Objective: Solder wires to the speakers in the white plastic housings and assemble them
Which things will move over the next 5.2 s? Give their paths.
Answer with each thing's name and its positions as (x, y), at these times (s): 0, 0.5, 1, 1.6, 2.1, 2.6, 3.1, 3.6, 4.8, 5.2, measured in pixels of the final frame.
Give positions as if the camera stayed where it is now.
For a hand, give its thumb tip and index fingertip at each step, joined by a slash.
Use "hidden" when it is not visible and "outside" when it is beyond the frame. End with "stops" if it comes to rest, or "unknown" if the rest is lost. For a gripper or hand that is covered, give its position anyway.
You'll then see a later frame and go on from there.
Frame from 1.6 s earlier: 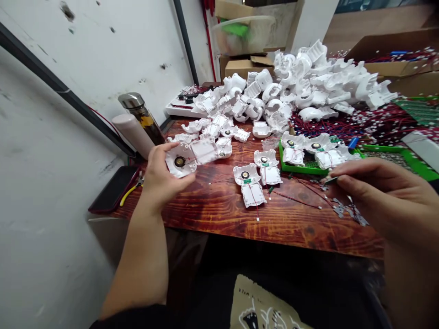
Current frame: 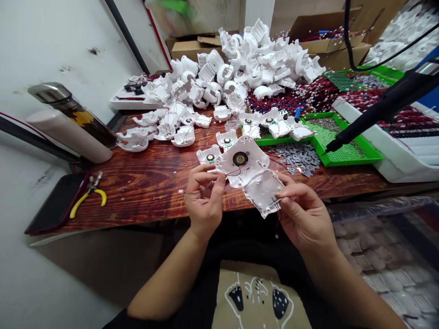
white plastic speaker housing: (252, 175) (247, 180) (254, 177) (258, 180) (257, 182) (240, 169) (267, 118) (263, 119) stops
white plastic speaker housing: (183, 136) (183, 136) (183, 136) (183, 136) (183, 136) (183, 136) (183, 136) (182, 136) (213, 166) (223, 172)
small green circuit board with wires: (278, 197) (256, 190) (249, 180) hidden hidden hidden (264, 112) (261, 117) stops
small green circuit board with wires: (235, 166) (235, 166) (235, 166) (235, 166) (235, 166) (235, 166) (235, 166) (234, 165) (263, 163) (261, 178)
left hand: (222, 179)/(218, 181) (220, 173)/(213, 179) (230, 184)/(225, 186) (235, 189)/(228, 189) (236, 192)/(228, 193) (224, 172)/(217, 172) (171, 137)/(160, 136) (190, 144)/(164, 137) (187, 196)/(181, 140) (209, 186)/(217, 151)
right hand: (278, 199)/(282, 198) (261, 196)/(259, 192) (260, 185)/(258, 180) (258, 181)/(281, 165) (258, 183)/(270, 179) (243, 167)/(254, 162) (262, 112)/(268, 102) (236, 163)/(242, 164) (262, 160)/(266, 162) (262, 177)/(266, 175)

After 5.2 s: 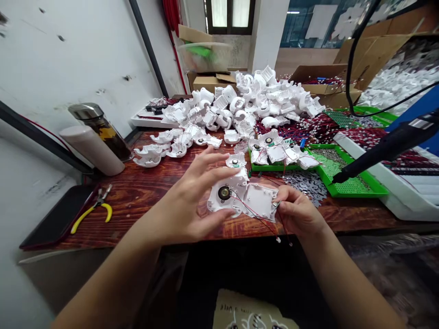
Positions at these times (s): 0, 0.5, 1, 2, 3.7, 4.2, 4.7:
white plastic speaker housing: (241, 197) (257, 205) (250, 196) (244, 199) (255, 203) (293, 125) (294, 147)
small green circuit board with wires: (276, 206) (271, 211) (281, 210) (269, 239) hidden hidden hidden
left hand: (228, 211)/(240, 178) (250, 219)/(251, 221) (234, 202)/(238, 198) (217, 192)/(233, 186) (245, 217)/(242, 184) (234, 154)/(226, 142) (181, 150)/(162, 142)
right hand: (280, 206)/(282, 204) (274, 212)/(279, 210) (284, 212)/(288, 213) (271, 240)/(272, 240) (258, 203)/(280, 188) (288, 130)/(307, 116) (291, 125)/(299, 120)

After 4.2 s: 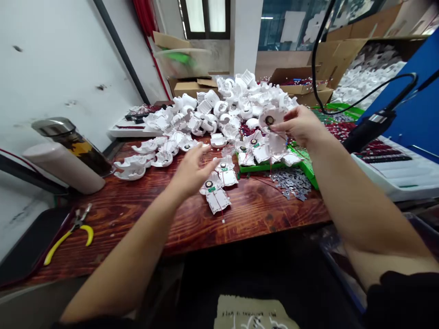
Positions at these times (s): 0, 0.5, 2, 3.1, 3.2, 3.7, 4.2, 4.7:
white plastic speaker housing: (274, 127) (278, 147) stops
white plastic speaker housing: (130, 172) (126, 169) (128, 164) (222, 218) (228, 207) (242, 210) (239, 212) (241, 207)
small green circuit board with wires: hidden hidden (248, 200) (255, 229) (256, 222) (259, 231) (256, 239) (260, 236)
left hand: (220, 160)/(211, 148) (167, 159)/(146, 153) (144, 161)/(108, 161) (210, 236)/(213, 177) (217, 228)/(220, 184) (236, 228)/(245, 227) (228, 212)/(236, 206) (217, 217)/(213, 216)
right hand: (269, 132)/(285, 118) (272, 126)/(279, 121) (251, 200)/(253, 201) (255, 238)/(258, 228) (258, 229)/(260, 221) (262, 237)/(265, 233) (259, 242)/(263, 238) (262, 239)/(267, 236)

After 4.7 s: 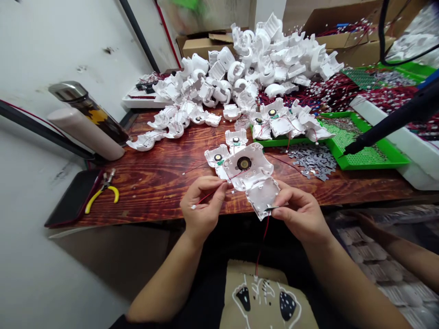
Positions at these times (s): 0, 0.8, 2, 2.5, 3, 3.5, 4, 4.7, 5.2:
white plastic speaker housing: (252, 178) (230, 185) (238, 183) (236, 183) (240, 179) (248, 178) (251, 178) (250, 180) (249, 175)
small green circuit board with wires: (270, 209) (242, 222) (248, 224) (250, 227) (262, 218) (252, 186) hidden hidden hidden
left hand: (225, 187)/(221, 185) (212, 173)/(241, 165) (210, 189)/(207, 186) (201, 179)/(212, 174) (205, 171)/(236, 166) (215, 187)/(234, 167) (220, 188)/(236, 168) (222, 187)/(232, 168) (229, 178)/(243, 166)
right hand: (272, 213)/(278, 210) (243, 229)/(250, 225) (249, 228)/(256, 225) (251, 233)/(260, 228) (262, 221)/(268, 218) (263, 191)/(260, 183) (274, 186)/(270, 191) (264, 180)/(285, 168) (254, 177)/(271, 158)

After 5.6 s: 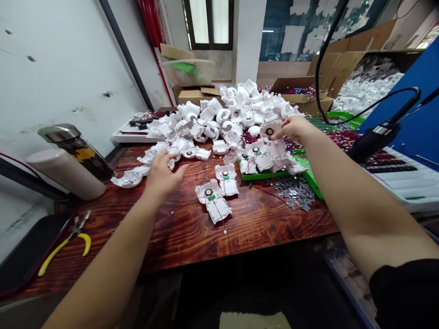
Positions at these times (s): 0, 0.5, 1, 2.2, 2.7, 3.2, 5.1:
white plastic speaker housing: (274, 138) (277, 147) stops
white plastic speaker housing: (130, 177) (141, 171) hidden (230, 248) (271, 237) (295, 247) (270, 223)
small green circuit board with wires: (250, 186) (250, 186) (252, 187) (275, 246) (296, 245) (309, 256) (273, 228)
left hand: (187, 166)/(178, 157) (158, 167)/(128, 166) unknown
right hand: (269, 141)/(281, 127) (263, 137)/(268, 135) (249, 187)/(254, 186) (284, 247)/(280, 237) (301, 249)/(300, 241) (317, 264)/(314, 251) (281, 235)/(276, 227)

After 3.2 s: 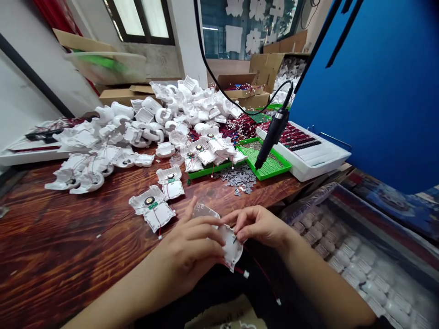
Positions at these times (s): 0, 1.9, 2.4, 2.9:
white plastic speaker housing: (221, 234) (187, 222) (187, 222) (193, 220)
small green circuit board with wires: (235, 238) (198, 223) hidden hidden
left hand: (216, 250)/(227, 257) (179, 229)/(187, 205) (179, 233)/(188, 210) unknown
right hand: (239, 242)/(239, 231) (203, 227)/(198, 222) (205, 217)/(203, 216) (211, 217)/(203, 217)

